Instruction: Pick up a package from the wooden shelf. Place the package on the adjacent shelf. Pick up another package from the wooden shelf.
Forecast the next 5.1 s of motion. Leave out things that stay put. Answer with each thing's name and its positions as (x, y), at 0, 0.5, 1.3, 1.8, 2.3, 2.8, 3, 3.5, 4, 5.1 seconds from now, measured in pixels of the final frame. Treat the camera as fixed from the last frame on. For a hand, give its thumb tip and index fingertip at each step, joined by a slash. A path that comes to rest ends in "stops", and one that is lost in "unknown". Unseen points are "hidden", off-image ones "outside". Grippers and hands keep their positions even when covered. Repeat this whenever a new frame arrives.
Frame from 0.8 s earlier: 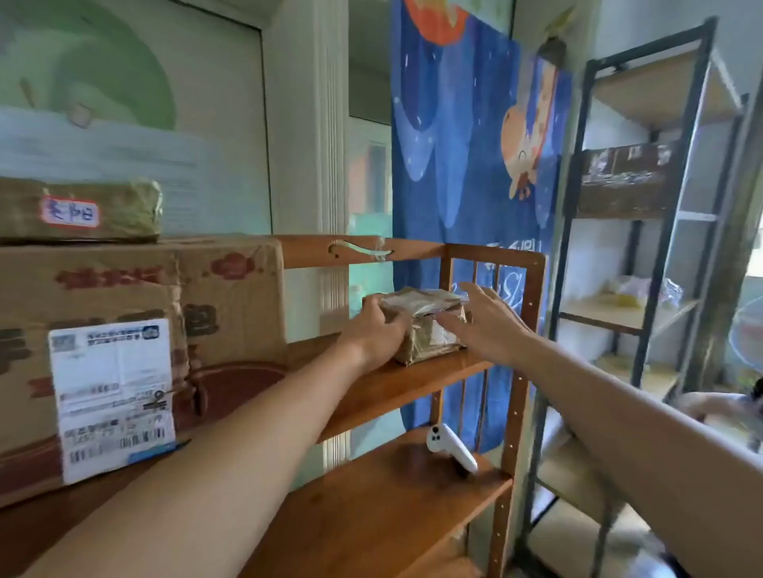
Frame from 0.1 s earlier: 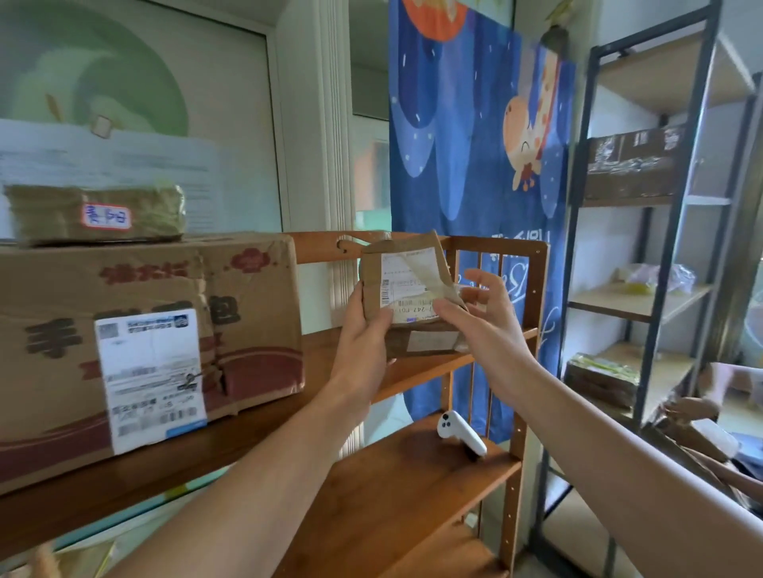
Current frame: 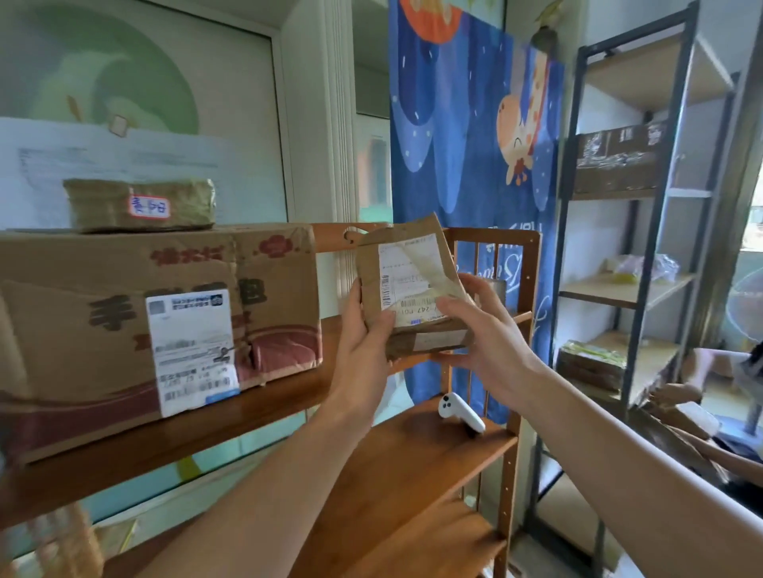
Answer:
crumpled taped brown parcel with white label: (409, 277) (127, 479) hidden hidden hidden hidden hidden hidden hidden hidden
flat cardboard box with red-printed tape and white label: (432, 338) (432, 338) (432, 338) (432, 338) (432, 338) (432, 338) (432, 338) (432, 338) (432, 338) (466, 296)
left hand: (389, 312)/(377, 271) outside unknown
right hand: (433, 303)/(445, 276) outside/(210, 513) unknown

